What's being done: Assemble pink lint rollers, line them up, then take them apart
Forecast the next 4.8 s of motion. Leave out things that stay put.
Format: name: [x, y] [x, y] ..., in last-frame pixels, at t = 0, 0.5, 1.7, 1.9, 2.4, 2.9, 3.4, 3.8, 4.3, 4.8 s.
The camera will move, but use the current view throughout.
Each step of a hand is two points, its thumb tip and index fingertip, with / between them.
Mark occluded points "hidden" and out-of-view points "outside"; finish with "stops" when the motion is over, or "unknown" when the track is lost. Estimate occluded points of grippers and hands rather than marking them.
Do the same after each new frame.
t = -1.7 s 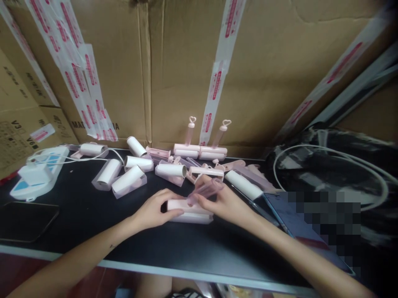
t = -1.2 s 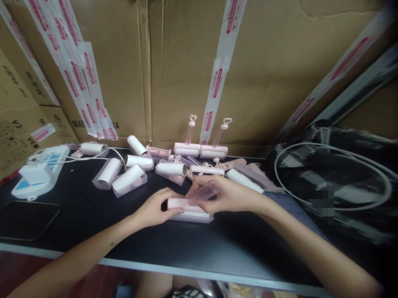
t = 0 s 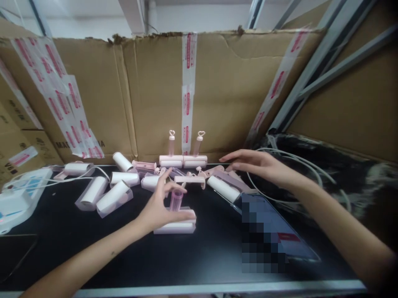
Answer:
pink lint roller head with cover: [176, 222] [176, 222] [145, 220] [139, 223] [129, 233] [129, 236] [147, 234] [160, 236] [163, 241] [222, 151]
translucent pink handle tube: [176, 200] [177, 201] [170, 202] [168, 202] [165, 202] [166, 206] [168, 204] [171, 207] [173, 208] [201, 170]
pink heart-loop cap: hidden hidden [150, 189] [149, 193] [147, 195] [145, 199] [153, 196] [164, 200] [175, 193] [210, 144]
left hand: [189, 216]/[177, 179] [190, 202]/[178, 204] [183, 209]/[180, 210] [183, 210]/[179, 212] [182, 211]/[176, 214] [181, 211]/[177, 214] [179, 213]/[174, 217] [182, 211]/[177, 212] [178, 235]/[174, 183] [164, 216]/[157, 222]
right hand: [233, 163]/[221, 159] [186, 170]/[189, 170] [172, 191]/[176, 194] [176, 189]/[179, 200] [177, 193]/[174, 197] [151, 187]/[164, 187] [178, 183]/[161, 185] [167, 191]/[178, 192] [181, 241]/[177, 193] [231, 154]/[223, 145]

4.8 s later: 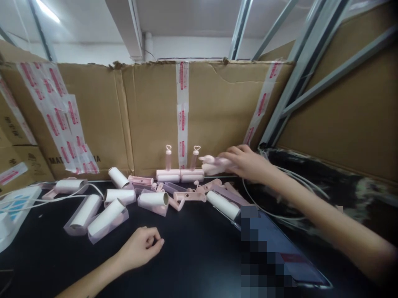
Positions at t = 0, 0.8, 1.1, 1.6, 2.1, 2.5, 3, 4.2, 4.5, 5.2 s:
pink lint roller head with cover: [219, 168] [210, 174] stops
translucent pink handle tube: [199, 186] [214, 160] stops
pink heart-loop cap: [207, 159] [217, 150] stops
translucent purple roller cover: [229, 193] [229, 193] [229, 193] [216, 184] [172, 241] [161, 222] stops
white adhesive roll: [154, 199] [154, 199] [154, 199] [154, 199] [154, 199] [169, 200] [173, 249] [160, 244] [164, 227] [158, 240]
round pink end plug: hidden hidden hidden [224, 190] [173, 245] [161, 224] hidden hidden [142, 217] hidden
round pink end plug: hidden hidden hidden [214, 180] [159, 241] [149, 226] [149, 226] hidden hidden [174, 237]
left hand: [162, 239]/[155, 246] [161, 236]/[155, 244] [161, 239]/[156, 246] [160, 234]/[158, 222] [164, 248]/[157, 221] [158, 248]/[142, 198] [168, 274]/[171, 235] [163, 262]/[160, 225] [139, 206]/[150, 239] [165, 250]/[161, 236]
right hand: [228, 168]/[220, 159] [211, 173]/[209, 169] [214, 176]/[215, 172] [219, 181]/[215, 177] [163, 204]/[162, 193] [173, 199]/[170, 190] [165, 217]/[162, 216] [163, 250]/[149, 233] [173, 246]/[169, 247] [173, 228]/[173, 229]

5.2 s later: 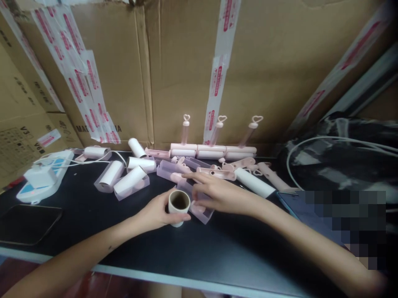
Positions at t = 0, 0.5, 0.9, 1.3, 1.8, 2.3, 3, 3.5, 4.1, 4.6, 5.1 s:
translucent purple roller cover: [200, 210] [200, 210] [200, 210] [190, 202] [207, 223] [201, 191] stops
white adhesive roll: [179, 208] [174, 210] [178, 208] [218, 187] [205, 206] [299, 159] [256, 236] [232, 197] [205, 204] [191, 214] [188, 222]
round pink end plug: [199, 207] [173, 193] [179, 194] [231, 158] [187, 191] [197, 199] [217, 215] [214, 172] [206, 179] [195, 192] [194, 197]
pink roller bracket: [216, 174] [216, 174] [216, 174] [216, 174] [216, 174] [220, 173] [175, 187] [195, 234] [187, 214] [175, 210] [174, 217]
left hand: [190, 217]/[184, 204] [187, 212]/[186, 194] [176, 227]/[177, 181] [177, 203]/[180, 189] [189, 222]/[186, 193] [213, 178]/[211, 172] [191, 183]/[189, 177] [181, 247]/[198, 215] [184, 195]/[185, 181] [180, 189]/[182, 183] [182, 194]/[183, 189]
right hand: [198, 199]/[197, 200] [184, 216]/[168, 196] [178, 226]/[170, 200] [224, 179]/[227, 158] [201, 201]/[190, 177] [315, 135]/[294, 121] [241, 215]/[218, 195] [224, 180]/[213, 166] [209, 192]/[211, 178] [198, 209]/[200, 193] [195, 216]/[197, 200]

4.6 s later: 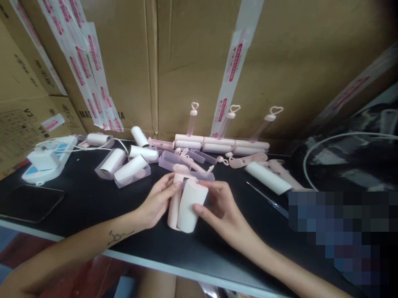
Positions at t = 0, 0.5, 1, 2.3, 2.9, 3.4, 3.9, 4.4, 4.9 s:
translucent purple roller cover: [203, 176] [203, 176] [203, 176] [203, 176] [203, 176] [203, 176] [203, 176] [203, 176] [212, 184]
white adhesive roll: [192, 206] [188, 215] [177, 235] [192, 204] [190, 221] [187, 235] [189, 236] [185, 226] [174, 197]
round pink end plug: [198, 184] [196, 189] [194, 202] hidden [203, 221] hidden hidden hidden hidden
pink roller bracket: [175, 201] [173, 208] [163, 228] [185, 226] [206, 216] [212, 236] [215, 241] [210, 236] [188, 201]
left hand: [181, 180]/[184, 175] [183, 185]/[185, 181] [183, 189]/[199, 218] [205, 239]/[198, 200] [184, 227]/[192, 211] [188, 226]/[191, 225] [190, 227]/[193, 226] [188, 220]/[190, 219] [196, 206]/[189, 190]
right hand: [199, 202]/[203, 186] [195, 209]/[199, 193] [199, 231]/[188, 194] [209, 213]/[197, 197] [208, 230]/[201, 210] [211, 270]/[221, 236] [210, 273]/[224, 247] [203, 256]/[218, 240] [226, 200]/[220, 181]

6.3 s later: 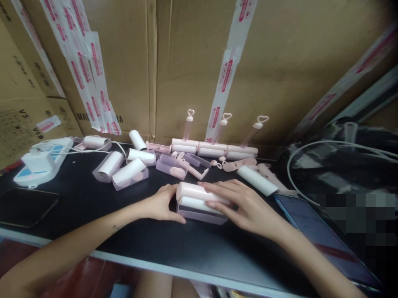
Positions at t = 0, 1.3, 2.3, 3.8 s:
translucent purple roller cover: [201, 214] [197, 214] [198, 219] [197, 221]
white adhesive roll: [200, 205] [199, 210] [199, 214] [198, 217]
pink roller bracket: [202, 194] [201, 201] [200, 204] [199, 207]
translucent pink handle tube: [197, 161] [202, 160] [226, 185] [207, 192]
left hand: [186, 222]/[185, 191] [188, 213]/[186, 183] [189, 222]/[184, 198] [189, 222]/[185, 197]
right hand: [211, 201]/[200, 186] [214, 161]/[210, 158] [216, 194]/[210, 181] [199, 189]/[203, 186]

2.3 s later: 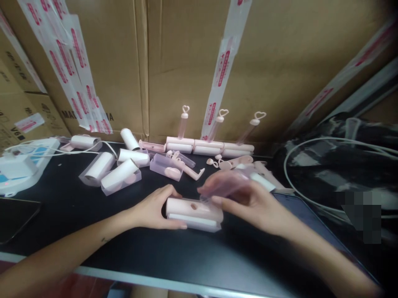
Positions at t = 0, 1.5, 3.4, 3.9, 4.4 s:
pink roller bracket: [195, 208] [194, 211] [199, 217] stops
translucent pink handle tube: [223, 187] [204, 196] [207, 193] [207, 192] [205, 196]
left hand: [184, 228]/[178, 201] [183, 229]/[180, 200] [227, 201]/[215, 202] [228, 204]/[215, 197] [224, 200]/[210, 201]
right hand: [212, 200]/[205, 185] [193, 194]/[197, 191] unknown

